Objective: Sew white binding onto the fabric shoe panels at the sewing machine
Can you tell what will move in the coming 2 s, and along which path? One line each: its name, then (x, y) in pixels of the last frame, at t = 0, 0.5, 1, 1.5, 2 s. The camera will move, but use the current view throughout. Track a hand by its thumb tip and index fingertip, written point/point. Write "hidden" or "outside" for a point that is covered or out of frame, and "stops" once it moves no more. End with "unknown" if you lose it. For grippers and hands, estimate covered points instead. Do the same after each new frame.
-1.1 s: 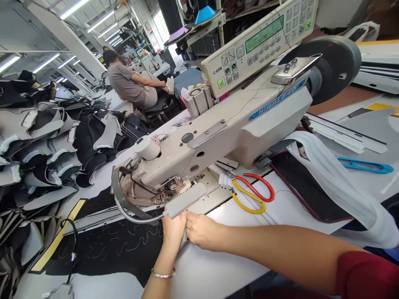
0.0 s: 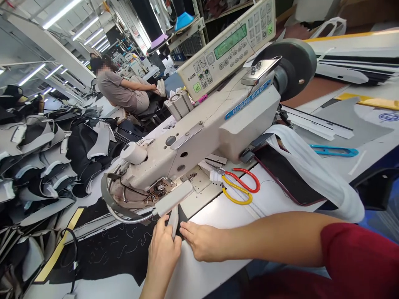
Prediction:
black fabric cover with orange stripe: (103, 248) (107, 247) (97, 246) (95, 239) (94, 233)
left hand: (173, 232)/(176, 228) (179, 233)/(185, 223) (172, 215)/(179, 208) (167, 219)/(173, 213) (165, 208)/(172, 208)
right hand: (192, 247)/(186, 239) (189, 247)/(186, 243) (180, 228)/(183, 228) (177, 236)/(173, 225) (173, 224)/(169, 218)

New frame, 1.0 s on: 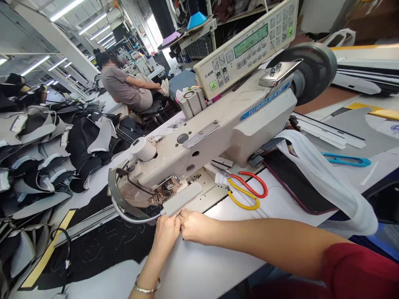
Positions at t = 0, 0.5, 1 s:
black fabric cover with orange stripe: (97, 245) (95, 237) (94, 231)
left hand: (175, 216)/(182, 209) (169, 220)/(175, 213) (167, 208)/(174, 208)
right hand: (183, 230)/(185, 230) (179, 238)/(175, 226) (176, 225)/(171, 219)

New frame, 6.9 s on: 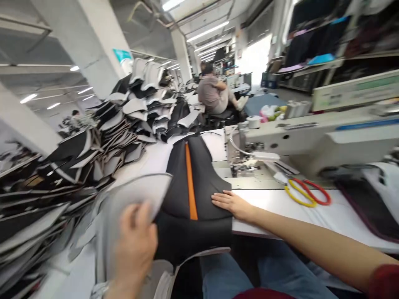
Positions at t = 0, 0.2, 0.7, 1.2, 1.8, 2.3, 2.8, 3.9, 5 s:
black fabric cover with orange stripe: (193, 199) (188, 182) (185, 185) (179, 182) (178, 180) (177, 179) (177, 181) (181, 176) (186, 160)
grey curved foam-backed panel: (128, 228) (186, 215) (194, 198) (213, 190) (215, 186) (215, 185) (211, 188) (217, 183) (220, 175)
left hand: (163, 218)/(168, 199) (209, 207)/(220, 194) (217, 185)/(218, 188) (235, 179)/(236, 181) (232, 183)/(240, 180) (232, 183)/(239, 180) (232, 178)/(235, 179) (236, 176)/(239, 178) (237, 179)/(237, 178)
right hand: (227, 210)/(212, 203) (231, 205)/(220, 200) (236, 208)/(227, 196) (234, 202)/(230, 199) (235, 203)/(233, 202) (234, 203)/(233, 202) unknown

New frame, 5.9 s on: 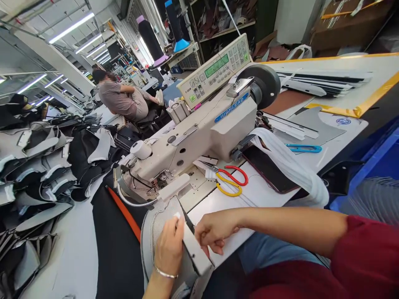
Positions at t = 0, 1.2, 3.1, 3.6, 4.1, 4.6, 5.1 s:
black fabric cover with orange stripe: (122, 241) (130, 238) hidden hidden (118, 232) (129, 244) (128, 242)
grey curved foam-backed panel: (162, 245) (168, 247) hidden hidden (162, 228) (166, 240) (164, 239)
white binding strip: (193, 248) (186, 226) hidden hidden (180, 215) (184, 221) (185, 220)
left hand: (176, 229)/(183, 214) (177, 213)/(181, 203) unknown
right hand: (204, 239)/(203, 245) (194, 230)/(199, 231) unknown

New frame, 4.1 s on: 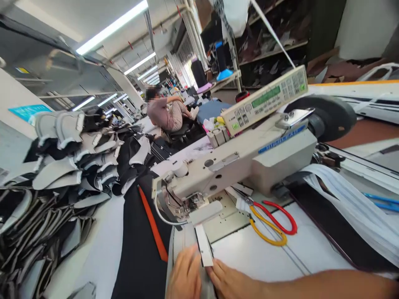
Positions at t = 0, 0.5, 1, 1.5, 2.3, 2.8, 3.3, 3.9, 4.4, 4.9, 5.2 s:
black fabric cover with orange stripe: (145, 241) (152, 258) (151, 255) (146, 248) (149, 244) (146, 245) (144, 253) (145, 240) (147, 241) (145, 238) (145, 232)
grey curved foam-backed panel: (184, 253) (186, 270) (184, 267) (180, 261) (180, 257) (177, 257) (175, 252) (174, 247) (175, 247) (170, 237) (169, 234)
white binding strip: (203, 245) (207, 254) (208, 252) (204, 246) (205, 246) (200, 236) (199, 235) hidden hidden hidden hidden
left hand: (197, 272)/(203, 256) (207, 262)/(211, 254) (208, 258)/(212, 254) (199, 240)/(205, 240) (200, 238)/(205, 237) (196, 237)/(203, 236) (199, 243)/(203, 231) (196, 238)/(204, 229) (200, 236)/(206, 233) (194, 229)/(201, 231) (196, 235)/(204, 236)
right hand: (213, 294)/(209, 281) outside/(219, 296) (218, 298)/(216, 291) (208, 263)/(208, 262) unknown

